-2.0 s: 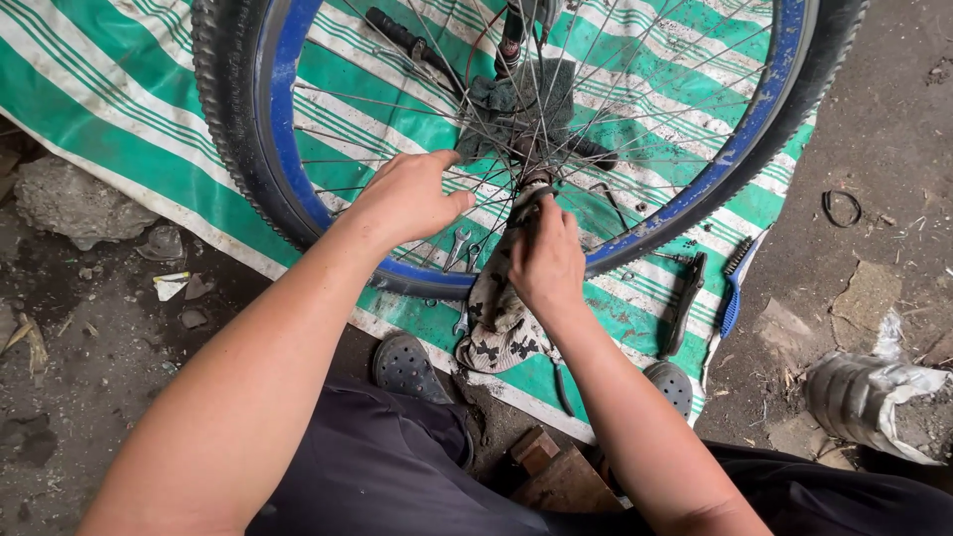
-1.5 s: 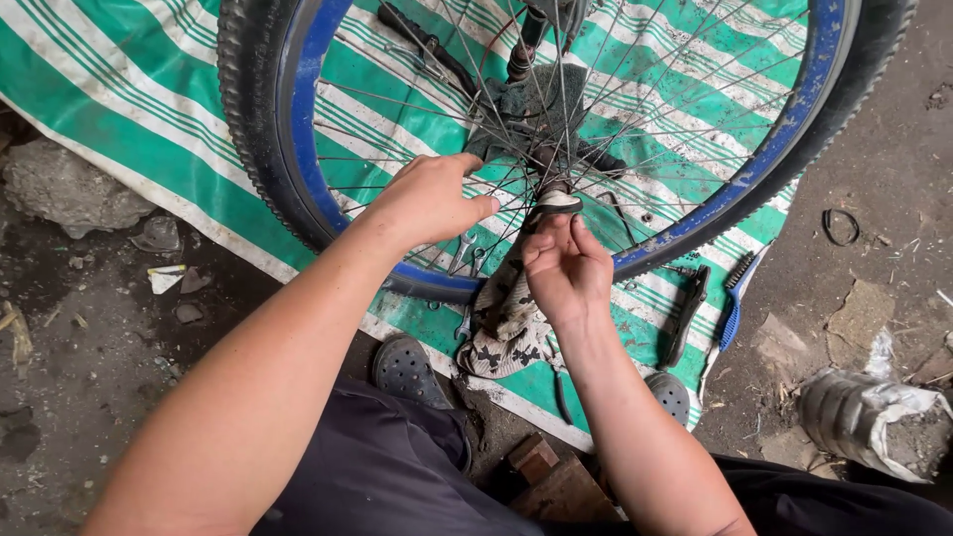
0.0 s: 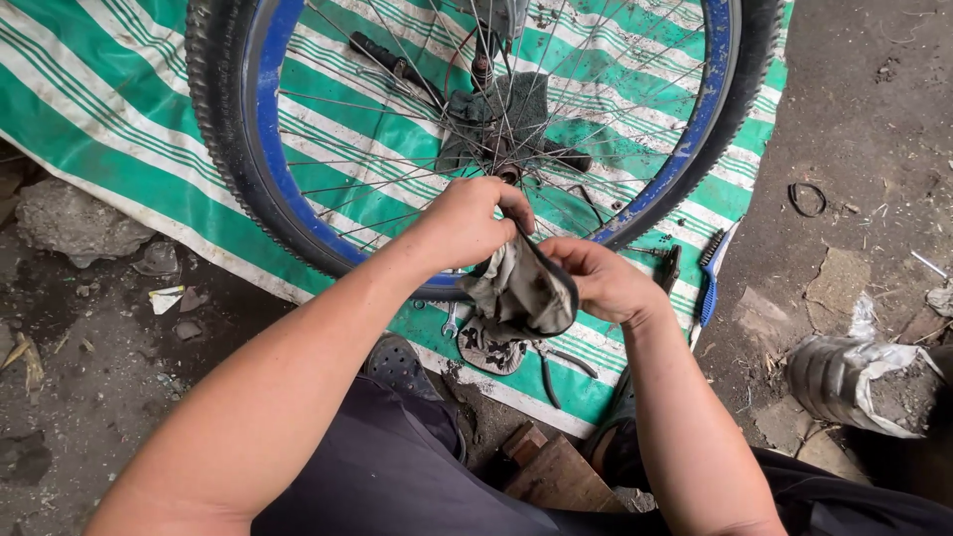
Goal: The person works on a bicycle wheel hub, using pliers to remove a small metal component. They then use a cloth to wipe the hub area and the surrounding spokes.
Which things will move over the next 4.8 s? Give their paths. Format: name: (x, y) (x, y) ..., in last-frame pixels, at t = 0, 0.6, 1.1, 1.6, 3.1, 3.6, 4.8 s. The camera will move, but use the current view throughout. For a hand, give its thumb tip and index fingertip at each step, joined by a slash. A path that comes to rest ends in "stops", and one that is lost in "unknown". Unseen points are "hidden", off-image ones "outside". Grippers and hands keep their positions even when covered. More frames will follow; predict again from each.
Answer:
dirty patterned cloth: (521, 289) (500, 252) (484, 266) (474, 230) (467, 280) (494, 267) (480, 259)
left hand: (515, 225)/(535, 230) (440, 222)/(453, 209) (417, 209)/(414, 174) (406, 200)/(391, 154) (410, 199)/(397, 161) (425, 198)/(404, 160) (419, 190)/(402, 165)
right hand: (541, 292)/(521, 268) (521, 214)/(523, 201) (490, 213)/(499, 199) (515, 204)/(509, 196) (470, 243)/(518, 187) (557, 243)/(552, 237) (517, 193)/(517, 201)

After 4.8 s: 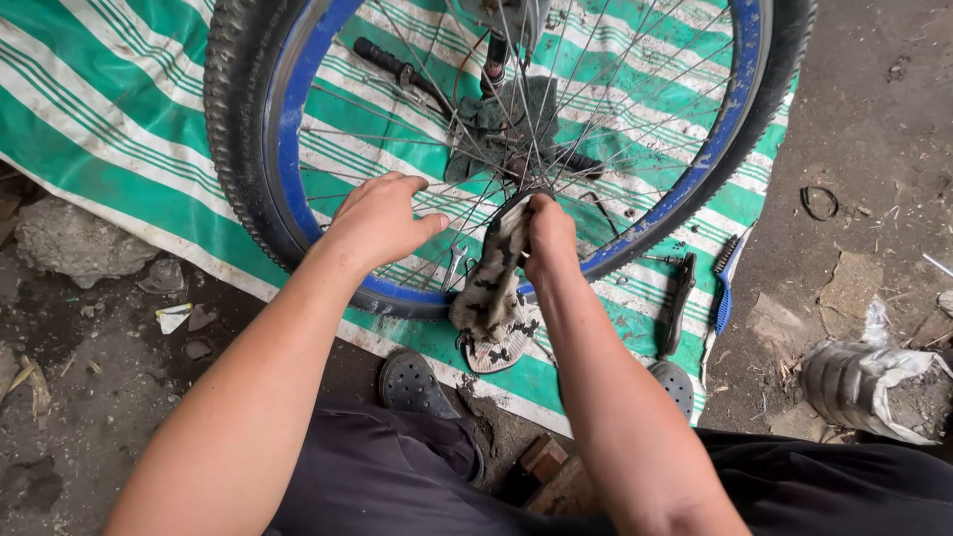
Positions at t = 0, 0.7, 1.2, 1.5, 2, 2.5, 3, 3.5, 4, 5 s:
dirty patterned cloth: (494, 271) (494, 284) (490, 288) (497, 289) (504, 275) (492, 287) (490, 283) (501, 288) (488, 295) (491, 295)
left hand: (439, 213)/(419, 185) (437, 216)/(416, 184) (447, 218)/(421, 185) (445, 223)/(421, 182) (444, 221)/(420, 180) (442, 222)/(423, 184) (432, 234)/(419, 199) (440, 233)/(423, 198) (442, 235)/(425, 202) (452, 227)/(438, 198)
right hand: (532, 204)/(531, 211) (521, 220)/(527, 204) (522, 238)/(528, 202) (539, 230)/(531, 198) (559, 241)/(556, 216) (528, 242)/(528, 201) (513, 253)/(537, 205) (546, 258)/(537, 236) (509, 265)/(521, 220) (512, 273)/(510, 277)

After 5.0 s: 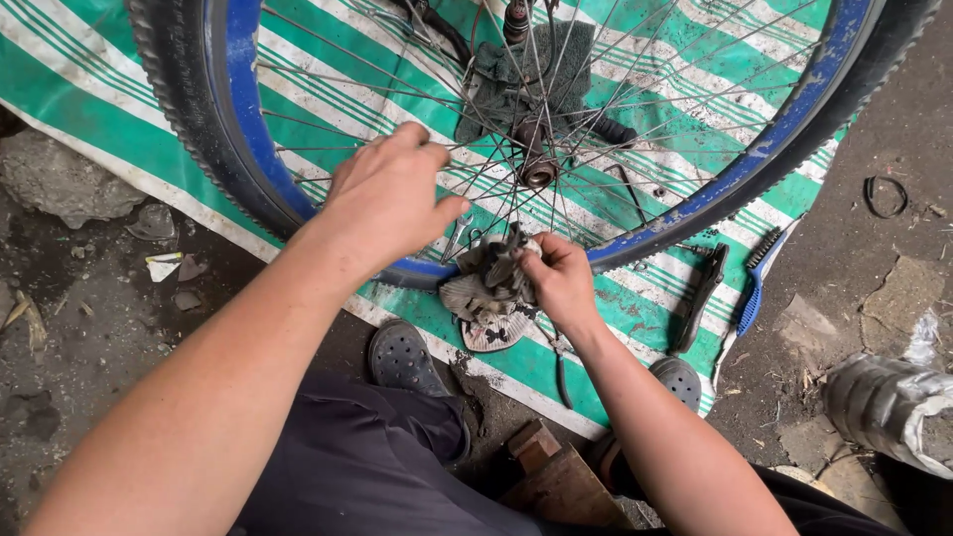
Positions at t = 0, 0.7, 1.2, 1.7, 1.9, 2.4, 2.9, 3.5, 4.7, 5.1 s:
dirty patterned cloth: (496, 277) (492, 253) (493, 253) (490, 257) (502, 264) (551, 266) (533, 266) (523, 280) (518, 242) (527, 242)
blue-rimmed bicycle wheel: (536, 119) (545, 117) (550, 113) (554, 110) (554, 110) (539, 107) stops
left hand: (454, 203)/(442, 166) (452, 237)/(442, 206) (431, 202)/(412, 159) (423, 215)/(407, 178) (427, 198)/(407, 165) (553, 267)/(547, 258) (540, 243)/(532, 225) (535, 257)/(532, 238) (526, 168)/(515, 171) (541, 180)/(531, 180)
right hand: (522, 254)/(519, 259) (501, 242)/(546, 192) (527, 213)/(546, 190) (523, 211)/(538, 188) (572, 211)/(572, 215) (599, 210)/(614, 235) (596, 203)/(598, 210) (554, 243)/(562, 227) (554, 169)/(564, 186) (565, 184)/(576, 203)

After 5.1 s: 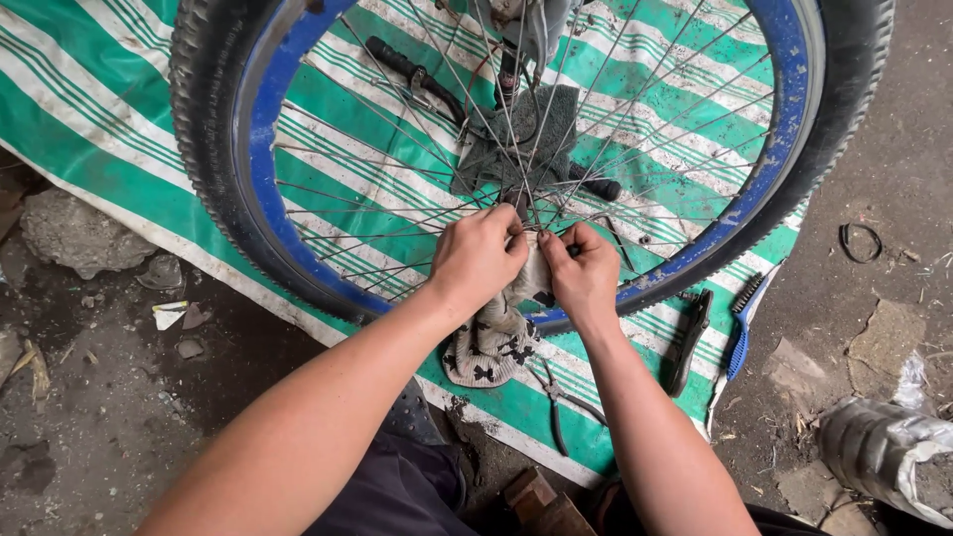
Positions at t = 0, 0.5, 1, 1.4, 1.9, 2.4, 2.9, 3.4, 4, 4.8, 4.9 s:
dirty patterned cloth: (512, 292) (512, 293) (514, 295) (508, 300) (508, 298) (503, 318) (504, 305) (492, 325) (498, 316) (502, 310) (503, 309)
left hand: (522, 235)/(513, 235) (521, 230)/(511, 237) (521, 233)/(513, 237) (508, 245)/(496, 249) (511, 234)/(504, 233) (511, 271)/(502, 279) (511, 241)/(515, 238) (535, 248)/(534, 243) (512, 250)/(521, 233) (495, 257)/(480, 263) (491, 251)/(474, 257)
right hand: (547, 238)/(557, 255) (554, 236)/(565, 256) (554, 238)/(567, 254) (543, 238)/(555, 250) (539, 232)/(542, 228) (527, 274)/(532, 272) (546, 249)/(534, 236) (525, 277)/(526, 247) (529, 272)/(531, 236) (536, 254)/(545, 246) (534, 256)/(538, 254)

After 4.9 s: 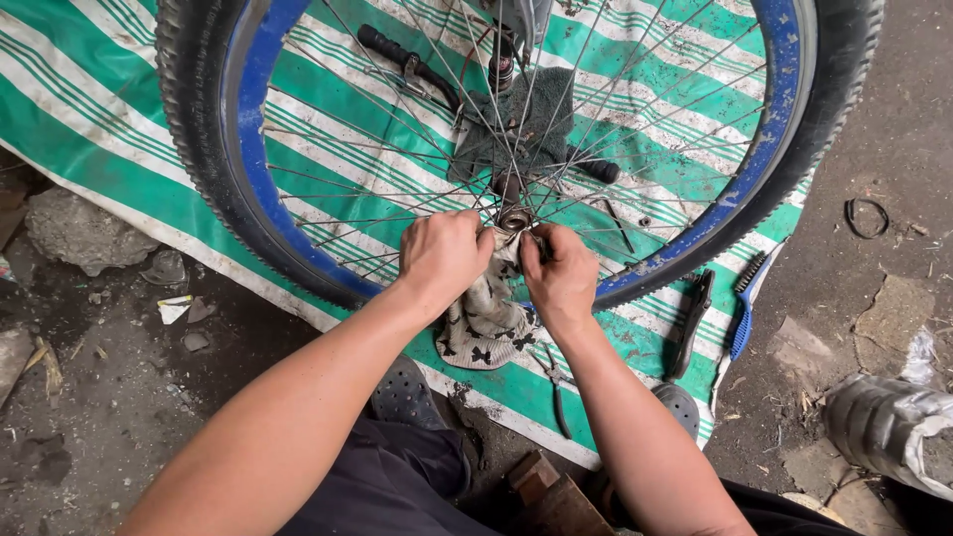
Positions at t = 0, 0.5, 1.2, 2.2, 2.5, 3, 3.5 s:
dirty patterned cloth: (497, 292) (518, 266) (498, 284) (481, 343) (419, 344) (422, 332) (358, 330)
blue-handled wire brush: (746, 305) (746, 305) (746, 305) (736, 298) (734, 296) (755, 308) (628, 208)
left hand: (484, 233)/(468, 241) (516, 227)/(498, 235) (491, 218)/(477, 222) (407, 358)/(453, 296) (360, 360)/(374, 344) (368, 356)/(384, 346) (302, 291)/(326, 262)
right hand: (527, 238)/(532, 236) (574, 203)/(574, 201) (544, 229)/(545, 227) (739, 254)/(737, 245) (731, 312)/(760, 323) (743, 331)/(744, 320) (683, 261)/(669, 224)

